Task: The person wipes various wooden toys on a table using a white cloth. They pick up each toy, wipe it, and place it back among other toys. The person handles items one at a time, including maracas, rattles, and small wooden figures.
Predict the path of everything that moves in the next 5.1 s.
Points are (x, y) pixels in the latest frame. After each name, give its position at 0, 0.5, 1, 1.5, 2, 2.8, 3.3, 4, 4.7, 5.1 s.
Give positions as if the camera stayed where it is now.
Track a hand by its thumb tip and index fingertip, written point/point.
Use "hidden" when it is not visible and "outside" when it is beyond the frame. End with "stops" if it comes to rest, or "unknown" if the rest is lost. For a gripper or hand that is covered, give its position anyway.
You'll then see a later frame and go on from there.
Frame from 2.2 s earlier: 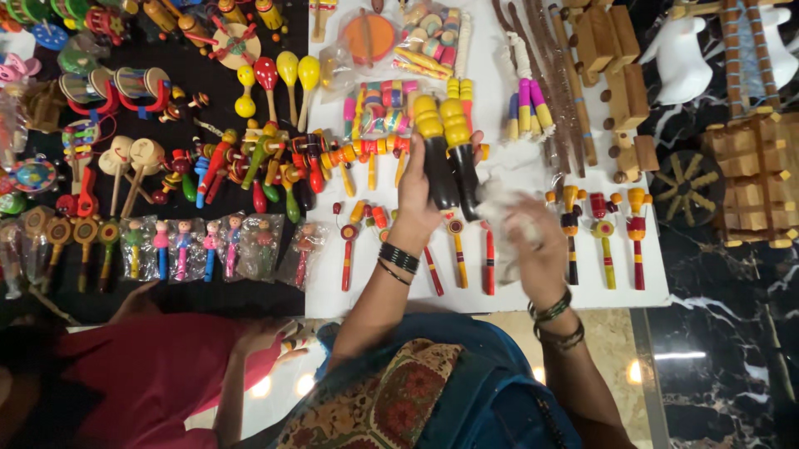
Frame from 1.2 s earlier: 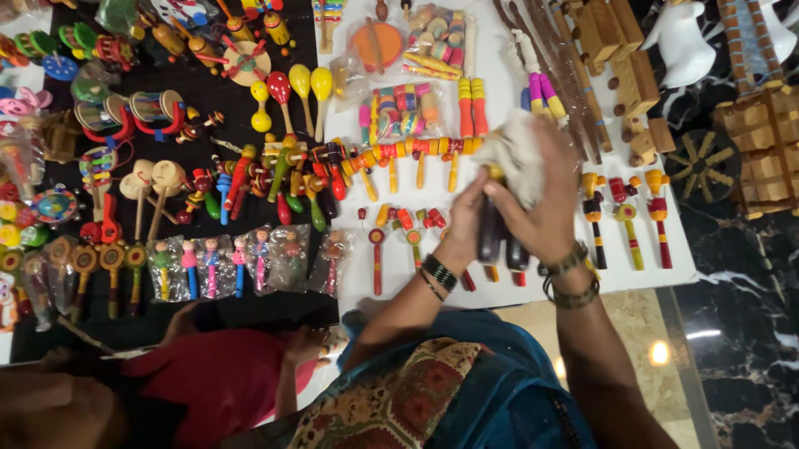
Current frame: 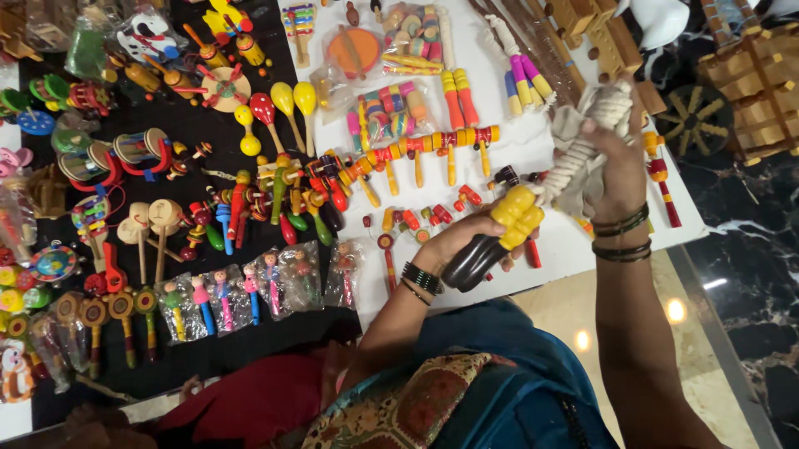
white cloth: (577, 156) (616, 133) (535, 184) (550, 235) (509, 117) (491, 137) (505, 129) (525, 143) (467, 94) (523, 6)
skipping rope with black and yellow handles: (512, 222) (545, 238) (513, 162) (516, 166) (502, 31) (475, 91) (478, 79) stops
clear plastic bag of colorful wooden toys with yellow rolling pins: (412, 41) (412, 41) (412, 41) (412, 41) (412, 41) (412, 41) (409, 47) (410, 37) (508, 47) (507, 95)
left hand: (501, 229)/(535, 212) (536, 225)/(563, 200) (467, 139)/(487, 134) (468, 153)/(486, 154) (457, 173)/(475, 171) (429, 146)/(443, 143) (404, 87)/(405, 91) (399, 61)/(397, 75) (456, 121)/(460, 111) (466, 124)/(475, 112)
right hand: (587, 138)/(612, 91) (627, 97)/(602, 109) (512, 211)/(534, 150) (522, 218)/(510, 170) (488, 87)/(492, 51) (466, 151)/(472, 114) (489, 124)/(494, 106) (517, 142)/(517, 131) (473, 122)/(469, 122) outside

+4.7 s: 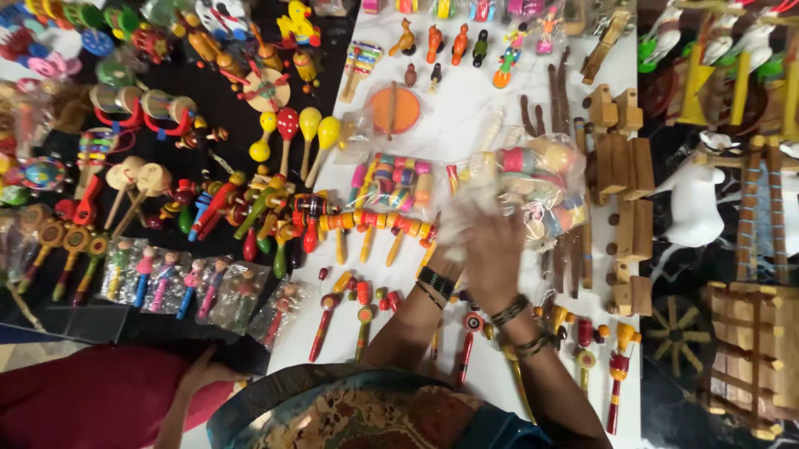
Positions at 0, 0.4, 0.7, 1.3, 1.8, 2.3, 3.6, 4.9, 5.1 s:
white cloth: (472, 206) (543, 168) (550, 186) (487, 204) (509, 251) (560, 294) (518, 309) (571, 350) (551, 342)
clear plastic bag of colorful wooden toys with yellow rolling pins: (524, 187) (497, 234) (473, 251) (523, 276) (505, 272) (530, 276) (606, 318) (600, 325) (611, 331)
left hand: (464, 213)/(473, 205) (467, 224)/(482, 216) (440, 228)/(461, 214) (447, 231)/(483, 213) (457, 239)/(481, 230) (478, 241)/(492, 236) (496, 254)/(551, 267) (498, 266)/(548, 269) (495, 264)/(551, 269)
right hand: (466, 233)/(461, 232) (552, 164)/(547, 150) (539, 222)/(561, 197) (457, 228)/(472, 195) (487, 275)/(507, 253) (543, 306)/(589, 293) (500, 343)/(512, 311) (539, 366)/(566, 353) (538, 369)/(557, 349)

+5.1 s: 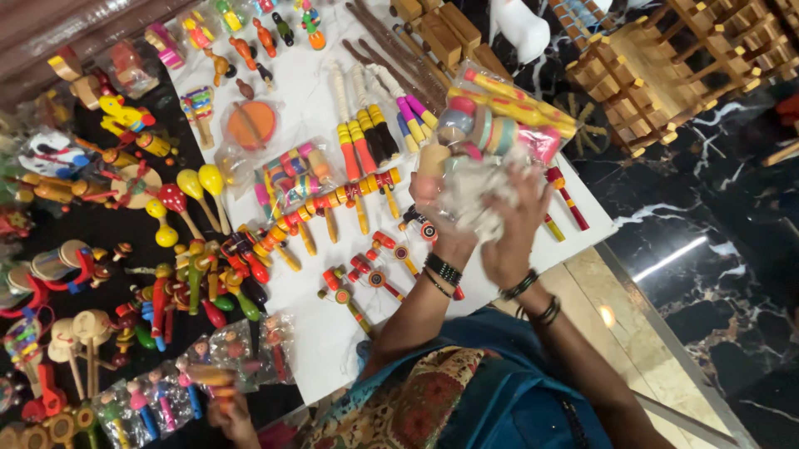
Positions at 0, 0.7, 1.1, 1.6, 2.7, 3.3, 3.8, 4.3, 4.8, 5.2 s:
white cloth: (484, 193) (455, 175) (524, 103) (540, 125) (569, 157) (545, 179) (596, 86) (613, 158) (577, 184) (657, 198)
clear plastic bag of colorful wooden toys with yellow rolling pins: (496, 140) (529, 139) (504, 198) (456, 151) (504, 158) (544, 147) (565, 146) (541, 133) (540, 152) (559, 145)
left hand: (412, 176)/(454, 147) (446, 187)/(479, 165) (451, 180)/(496, 169) (398, 172)/(432, 143) (440, 178)/(471, 156) (508, 165)/(528, 131) (523, 171)/(549, 159) (486, 150)/(513, 140) (488, 159)/(535, 135) (491, 162)/(524, 153)
right hand: (493, 221)/(490, 194) (440, 211)/(444, 189) (512, 89)/(524, 78) (541, 128)/(547, 113) (556, 157)/(571, 127) (509, 219)/(531, 167) (583, 106)/(578, 90) (607, 175)/(623, 123) (545, 236)/(560, 210) (625, 195)/(646, 157)

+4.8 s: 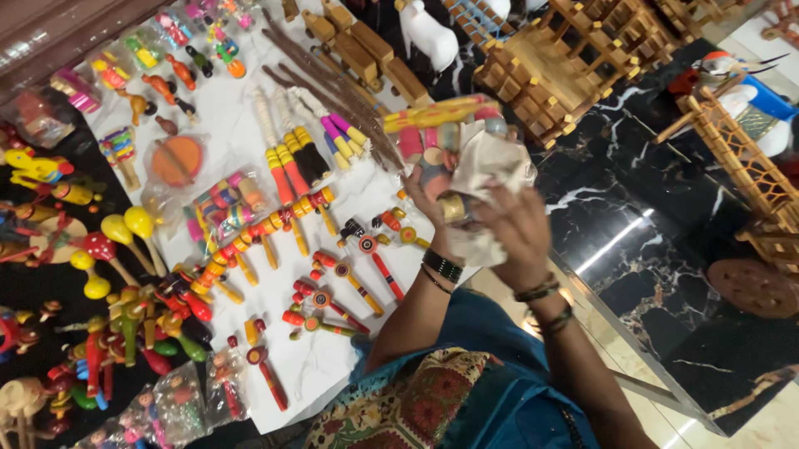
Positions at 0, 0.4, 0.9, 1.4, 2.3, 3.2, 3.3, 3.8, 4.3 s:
white cloth: (491, 181) (554, 186) (563, 70) (434, 187) (420, 189) (429, 224) (424, 224) (415, 207) (440, 196)
clear plastic bag of colorful wooden toys with yellow rolling pins: (449, 156) (468, 146) (503, 155) (390, 139) (361, 163) (241, 147) (243, 150) (232, 143) (232, 143)
left hand: (413, 166)/(454, 138) (419, 168)/(449, 156) (431, 156)/(469, 146) (380, 154)/(407, 133) (366, 189)/(345, 190) (237, 150)/(219, 152) (232, 153)/(219, 155) (340, 150)/(317, 138) (414, 188)/(413, 181)
right hand: (471, 233)/(478, 207) (528, 187)/(539, 149) (557, 80)/(557, 37) (446, 221)/(421, 167) (414, 190)/(409, 184) (434, 230)/(424, 230) (431, 228)/(424, 230) (420, 213)/(423, 185) (449, 209)/(437, 167)

